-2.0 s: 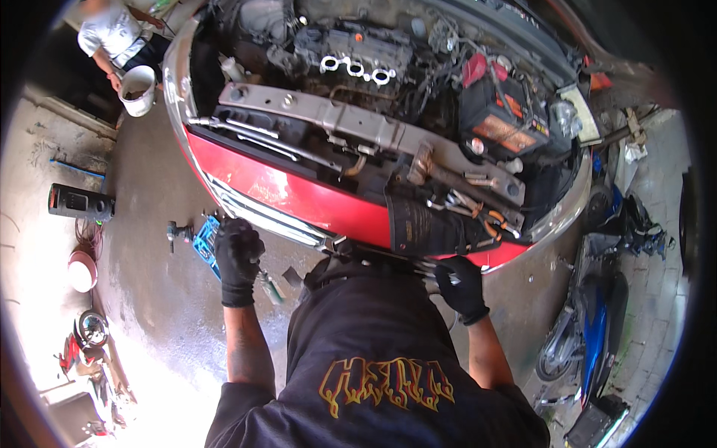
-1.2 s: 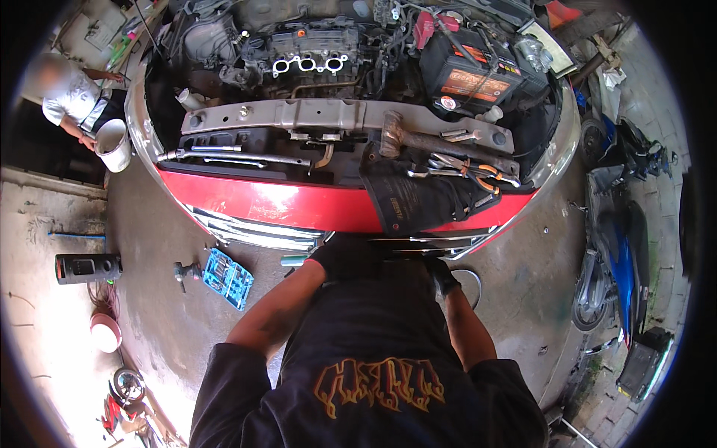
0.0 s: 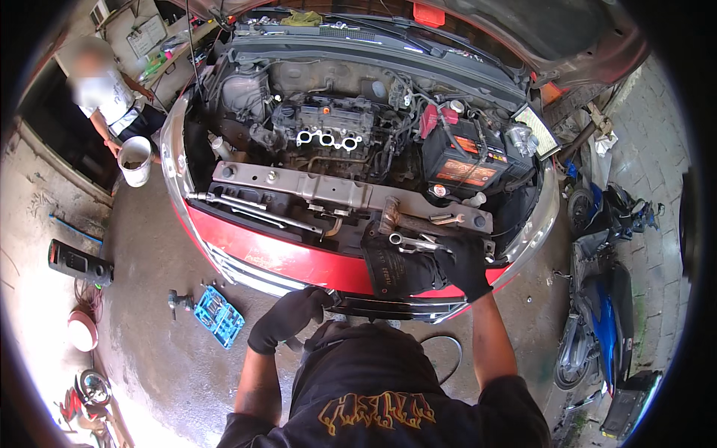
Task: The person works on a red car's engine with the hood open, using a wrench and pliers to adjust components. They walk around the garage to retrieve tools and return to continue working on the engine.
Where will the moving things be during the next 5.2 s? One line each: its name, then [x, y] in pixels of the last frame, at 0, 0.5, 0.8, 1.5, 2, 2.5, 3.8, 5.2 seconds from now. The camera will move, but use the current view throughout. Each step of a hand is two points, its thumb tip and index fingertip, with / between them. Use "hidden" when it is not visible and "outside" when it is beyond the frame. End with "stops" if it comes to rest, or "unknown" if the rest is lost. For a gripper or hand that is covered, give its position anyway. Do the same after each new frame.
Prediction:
green-handled screwdriver: hidden hidden [370, 283] [395, 145] hidden hidden hidden hidden
left hand: [322, 298]/[330, 302] [280, 271]/[297, 278] [316, 224]/[333, 230] [325, 176]/[316, 178] [320, 172]/[315, 174] [321, 174]/[313, 180] [320, 174]/[309, 184] [324, 179]/[317, 184]
right hand: [439, 254]/[443, 238] [411, 274]/[411, 252] [374, 301]/[372, 271] [391, 147]/[390, 154] [369, 145]/[371, 148] [374, 147]/[379, 149] [368, 149]/[371, 150] [372, 145]/[376, 146]

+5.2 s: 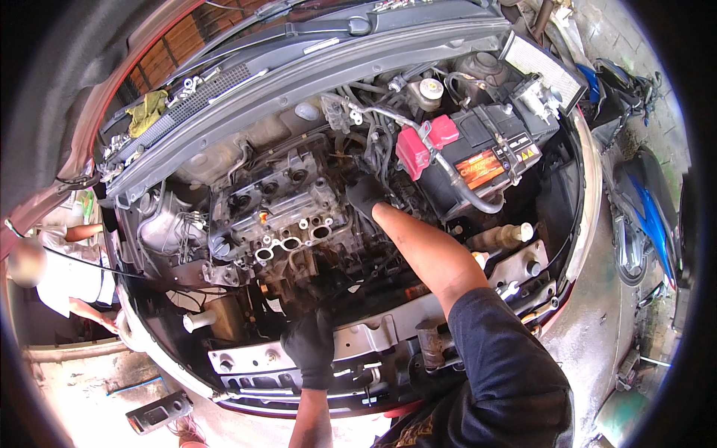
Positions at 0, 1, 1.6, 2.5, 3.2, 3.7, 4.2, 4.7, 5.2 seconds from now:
left hand: [323, 315]/[318, 318] [318, 309]/[314, 327] [316, 310]/[313, 324] [323, 309]/[318, 326] [325, 319]/[295, 300] [331, 310]/[300, 289] [327, 313]/[298, 291] [324, 306]/[313, 316] [323, 307]/[318, 322]
right hand: [344, 191]/[349, 186] [343, 189]/[347, 184] [340, 189]/[346, 185] [341, 190]/[346, 186] [341, 195]/[347, 185] [347, 171]/[350, 167] [350, 188]/[348, 180] [342, 188]/[345, 185] [344, 192]/[347, 189]

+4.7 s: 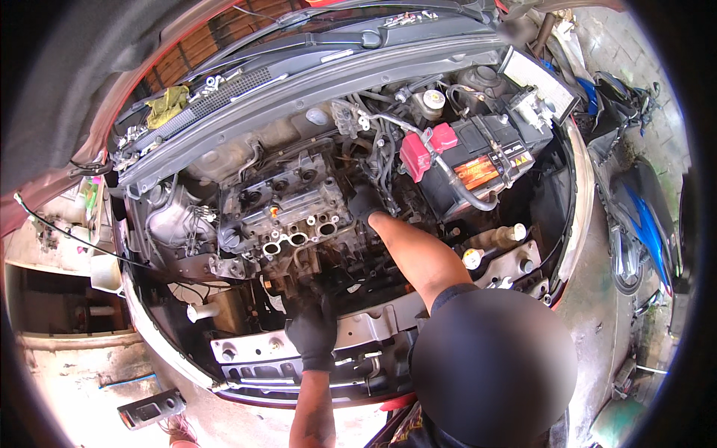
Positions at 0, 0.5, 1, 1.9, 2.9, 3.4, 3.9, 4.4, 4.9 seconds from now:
left hand: [327, 298]/[316, 308] [327, 299]/[321, 314] [330, 299]/[323, 309] [326, 309]/[311, 298] [335, 299]/[324, 299] [330, 299]/[322, 303] [333, 303]/[320, 294] [331, 302]/[304, 288] [334, 301]/[309, 284]
right hand: [347, 190]/[350, 188] [348, 194]/[351, 192] [344, 185]/[347, 187] [337, 186]/[340, 180] [349, 167]/[349, 159] [354, 174]/[355, 171] [359, 180]/[359, 176] [344, 182]/[345, 175] [363, 190]/[363, 185]

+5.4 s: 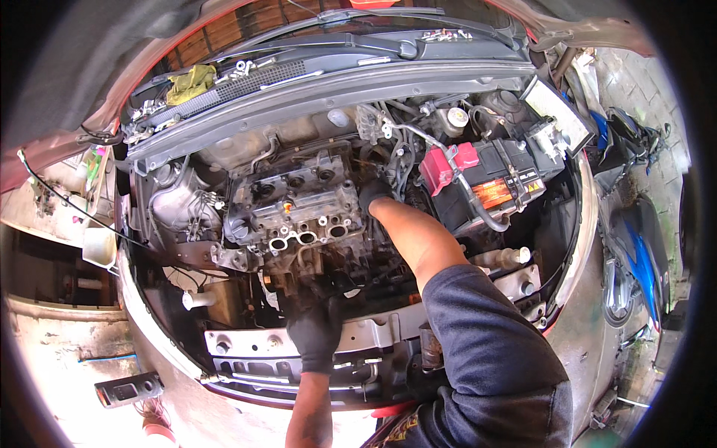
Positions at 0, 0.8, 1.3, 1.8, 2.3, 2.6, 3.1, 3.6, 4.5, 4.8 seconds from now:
green-handled screwdriver: hidden [458, 283] [451, 294] [472, 360] [469, 381] [482, 370] [468, 361] [488, 354] stops
left hand: [335, 307]/[314, 291] [335, 289]/[319, 301] [334, 292]/[320, 301] [328, 289]/[318, 297] [411, 375]/[406, 360] [431, 390]/[425, 377] [433, 384]/[426, 372] [432, 382]/[423, 371] [477, 362]/[482, 345] [476, 360]/[479, 345]
right hand: [358, 191]/[362, 186] [466, 309]/[462, 282] [461, 314]/[463, 292] [493, 359]/[492, 348] [484, 379]/[485, 369] [499, 370]/[500, 359] [482, 363]/[485, 351] [532, 326]/[536, 312] [518, 341]/[521, 331] [515, 346]/[523, 333]

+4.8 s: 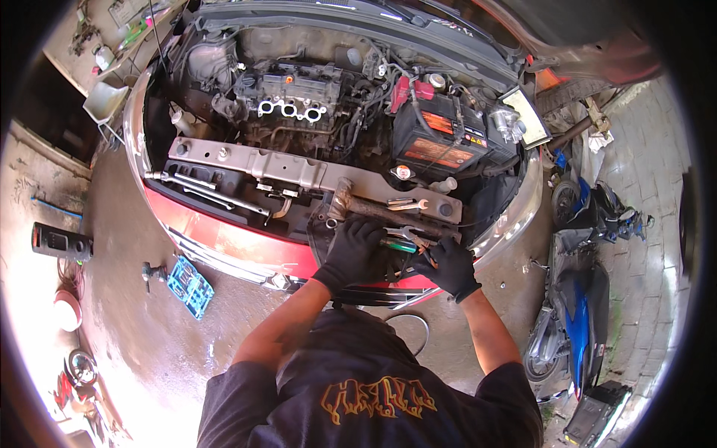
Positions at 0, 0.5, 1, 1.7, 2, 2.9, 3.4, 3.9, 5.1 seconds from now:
orange-handled long-nose pliers: [421, 243] [439, 207] [347, 110] [375, 237] [368, 237] hidden hidden hidden hidden
left hand: [378, 251]/[385, 232] [384, 258]/[388, 234] [329, 181]/[327, 164] [216, 325]/[218, 327] [272, 399]/[279, 408] [148, 340]/[155, 337] [161, 343]/[167, 345] [125, 247]/[124, 248] [152, 69]/[150, 74]
right hand: [422, 264]/[433, 254] [463, 236]/[455, 239] [384, 156]/[379, 157] [404, 247]/[405, 230] [404, 242]/[404, 226] [186, 305]/[183, 296] [111, 214]/[113, 210] [155, 136]/[160, 135] [219, 34]/[218, 37]

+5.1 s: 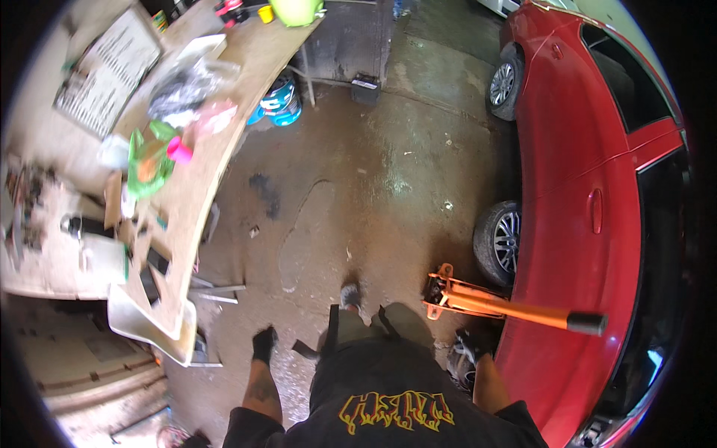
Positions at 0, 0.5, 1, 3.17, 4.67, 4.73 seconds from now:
left hand: [273, 329]/[274, 337] [327, 170]/[329, 175] [383, 86]/[384, 94] outside outside outside
right hand: [459, 332]/[456, 335] [477, 230]/[474, 234] [507, 115]/[506, 117] [483, 2]/[483, 4] outside outside

